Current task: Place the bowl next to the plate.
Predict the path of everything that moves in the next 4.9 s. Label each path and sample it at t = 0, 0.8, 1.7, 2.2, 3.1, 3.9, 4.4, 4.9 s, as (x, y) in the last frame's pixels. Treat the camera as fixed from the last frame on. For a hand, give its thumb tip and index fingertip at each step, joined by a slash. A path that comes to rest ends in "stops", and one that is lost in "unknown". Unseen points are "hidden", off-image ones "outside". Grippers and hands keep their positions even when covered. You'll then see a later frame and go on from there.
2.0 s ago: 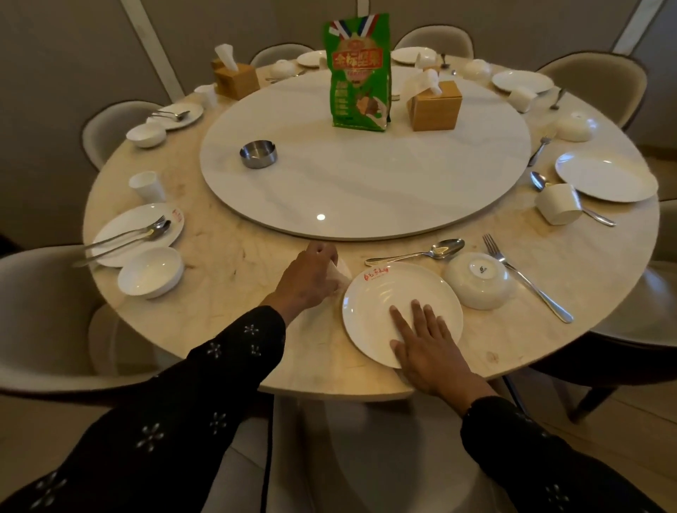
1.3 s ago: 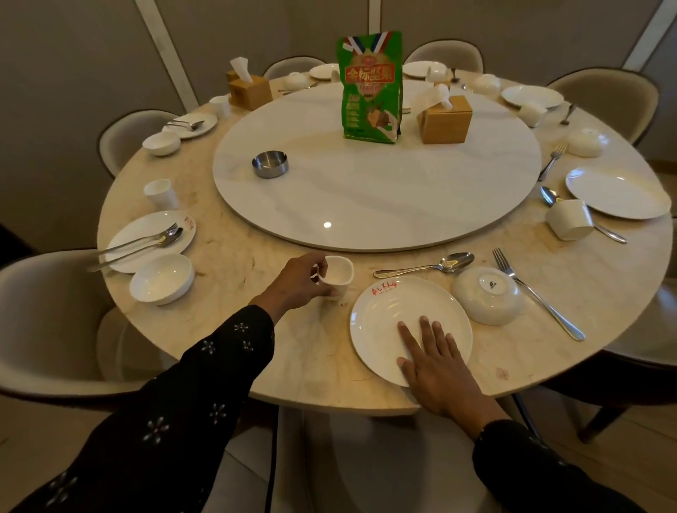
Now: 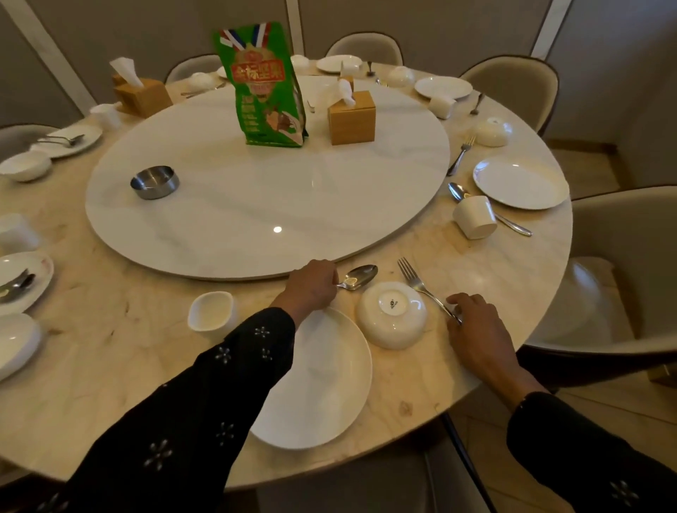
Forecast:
metal spoon: (341, 283) (309, 292) (286, 390) (289, 392) (283, 382) stops
metal fork: (436, 299) (408, 299) (330, 415) (327, 393) (309, 369) stops
white plate with red lettering: (309, 378) (309, 378) (309, 378) (309, 378) (298, 379) (299, 374) stops
left hand: (334, 285)/(334, 282) (318, 282)/(312, 279) (297, 394)/(281, 370) (287, 385)/(282, 370) (239, 394)/(220, 375) (231, 409)/(222, 386) (382, 307)/(362, 292) (389, 282)/(370, 277)
right hand: (450, 317)/(448, 303) (409, 302)/(407, 307) (332, 414)/(332, 420) (323, 398)/(331, 373) (349, 381)/(361, 358) (355, 385)/(368, 360) (421, 303)/(429, 285) (427, 297)/(419, 292)

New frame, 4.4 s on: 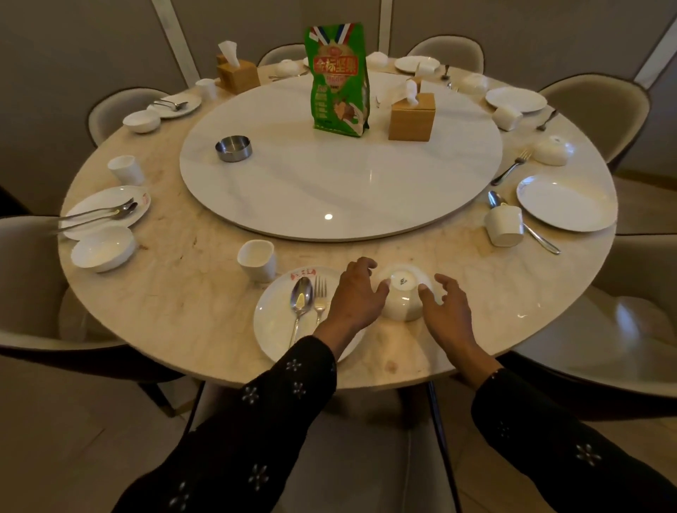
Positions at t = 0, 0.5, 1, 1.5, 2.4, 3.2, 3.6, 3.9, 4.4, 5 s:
small white bowl: (403, 292) (403, 292) (408, 285) (409, 295) (411, 313) stops
left hand: (389, 279)/(376, 264) (403, 264)/(389, 258) (417, 276)/(409, 253) (401, 259)/(381, 251) (375, 293)/(373, 290) (257, 324)/(255, 307) (258, 324)/(255, 305) (259, 308)/(244, 293) (248, 282)/(254, 237) (248, 282)/(253, 243)
right hand: (424, 284)/(437, 273) (432, 282)/(428, 278) (439, 266)/(428, 274) (432, 271)/(415, 278) (442, 311)/(440, 298) (427, 323)/(438, 307) (430, 321)/(440, 306) (410, 302)/(435, 283) (324, 350)/(326, 323) (324, 350)/(326, 323)

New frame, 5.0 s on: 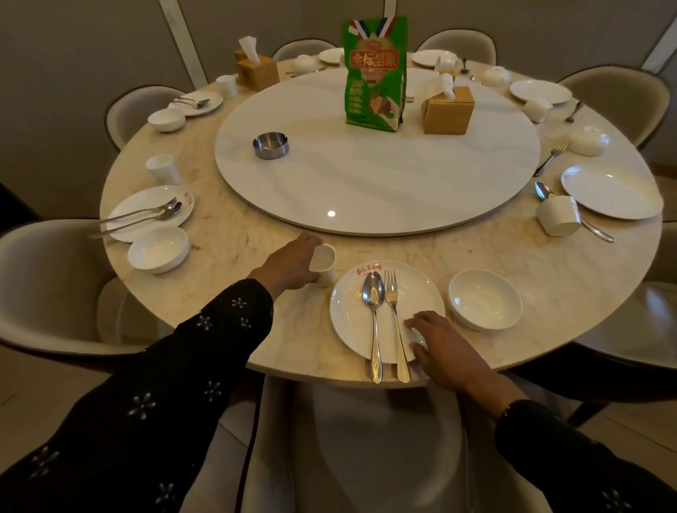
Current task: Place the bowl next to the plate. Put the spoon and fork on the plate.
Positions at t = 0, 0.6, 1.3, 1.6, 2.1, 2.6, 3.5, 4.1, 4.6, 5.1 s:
small white cup: (559, 215) (559, 215) (559, 215) (559, 215) (559, 215) (559, 215) (567, 212) (533, 218) (522, 213) (554, 204)
left hand: (321, 278)/(320, 239) (358, 272)/(358, 225) outside/(646, 235) outside outside outside/(654, 232) (635, 204)/(614, 189) (583, 211)/(564, 196) (570, 217)/(539, 180) (605, 195)/(594, 185)
right hand: (409, 342)/(405, 315) (451, 304)/(450, 282) outside outside outside outside (648, 215)/(623, 205) (620, 208)/(596, 202) stops

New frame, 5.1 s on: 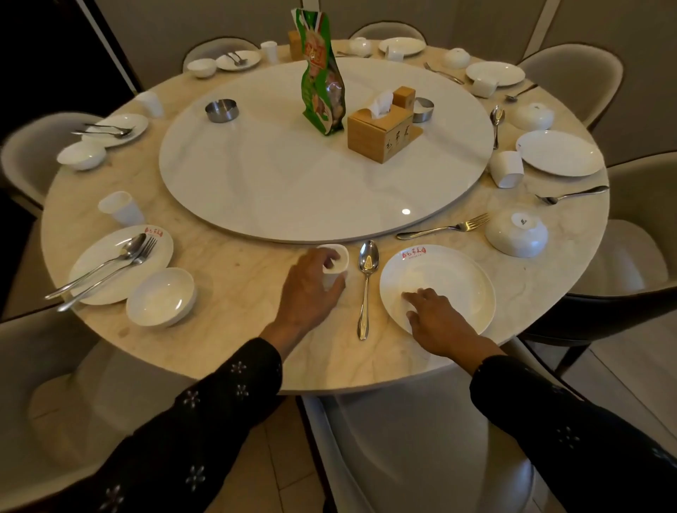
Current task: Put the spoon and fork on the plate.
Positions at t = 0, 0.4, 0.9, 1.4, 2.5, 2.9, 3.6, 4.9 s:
metal spoon: (366, 287) (368, 280) (378, 276) (391, 254) (409, 263) (422, 254) (435, 300) (440, 310)
metal fork: (442, 228) (442, 228) (442, 228) (442, 228) (501, 178) (503, 193) (472, 291) (462, 309)
left hand: (346, 276)/(338, 259) (371, 294)/(359, 290) (375, 293)/(380, 291) (395, 259)/(398, 259) (415, 267)/(418, 270) (430, 259)/(432, 260) (451, 302)/(444, 306) (456, 312)/(450, 319)
right hand: (408, 310)/(405, 292) (433, 313)/(429, 294) (460, 288)/(451, 276) (452, 233)/(442, 223) (483, 192)/(487, 192) (497, 187)/(495, 185) (464, 298)/(460, 277) (462, 299)/(457, 292)

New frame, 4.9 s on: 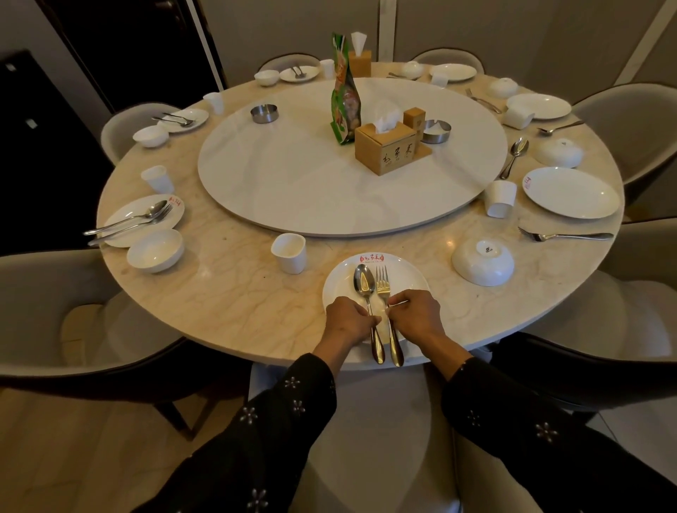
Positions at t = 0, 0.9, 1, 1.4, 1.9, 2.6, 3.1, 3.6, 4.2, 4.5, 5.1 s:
small white cup: (290, 253) (290, 253) (290, 253) (290, 253) (292, 250) (305, 260) (301, 265) stops
small white bowl: (483, 261) (483, 261) (483, 261) (483, 261) (483, 261) (483, 261) (483, 261) (486, 262) (484, 267) (473, 283) (457, 287)
left hand: (379, 315)/(373, 321) (325, 313)/(315, 297) (325, 315)/(315, 298) (306, 282)/(285, 277) (309, 255)/(275, 234) (328, 260)/(284, 240) (477, 241)/(458, 230) (478, 240)/(455, 237) (500, 257)/(493, 248) (478, 272)/(479, 262) (362, 289)/(360, 288)
right hand: (393, 306)/(393, 299) (422, 316)/(428, 292) (421, 316)/(428, 293) (410, 298)/(425, 270) (415, 302)/(419, 287) (416, 293)/(426, 283) (508, 258)/(514, 251) (507, 245)/(509, 243) (506, 244)/(474, 267) (490, 267)/(471, 272) (486, 287)/(479, 285)

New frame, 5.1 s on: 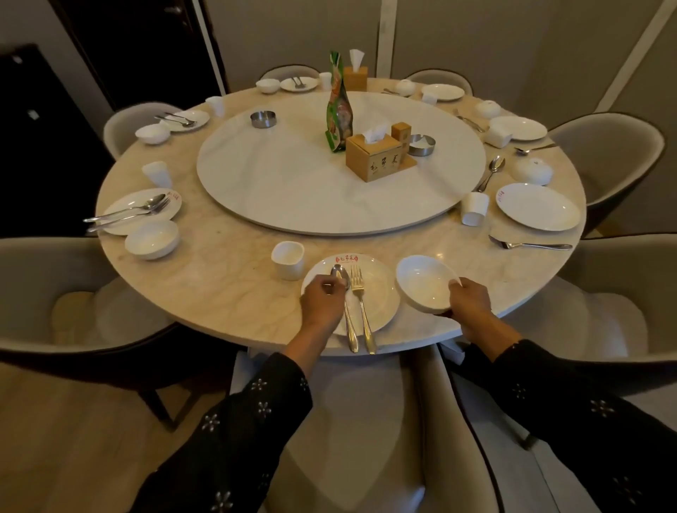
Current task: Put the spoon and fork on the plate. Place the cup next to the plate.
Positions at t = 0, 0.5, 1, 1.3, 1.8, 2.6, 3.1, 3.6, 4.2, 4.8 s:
left hand: (341, 280)/(340, 279) (317, 318)/(305, 304) (316, 318)/(302, 300) (317, 318)/(303, 298) (314, 317)/(301, 298) (310, 283)/(303, 278) (478, 279)/(473, 274) (660, 232)/(649, 229) (596, 236)/(588, 233) (545, 253)/(541, 254)
right hand: (452, 284)/(448, 284) (464, 288)/(462, 288) (461, 282)/(460, 282) (454, 283)/(456, 281) (451, 285)/(454, 284) (466, 278)/(476, 279) (548, 274)/(542, 272) outside (655, 220)/(645, 219) (564, 234)/(558, 235)

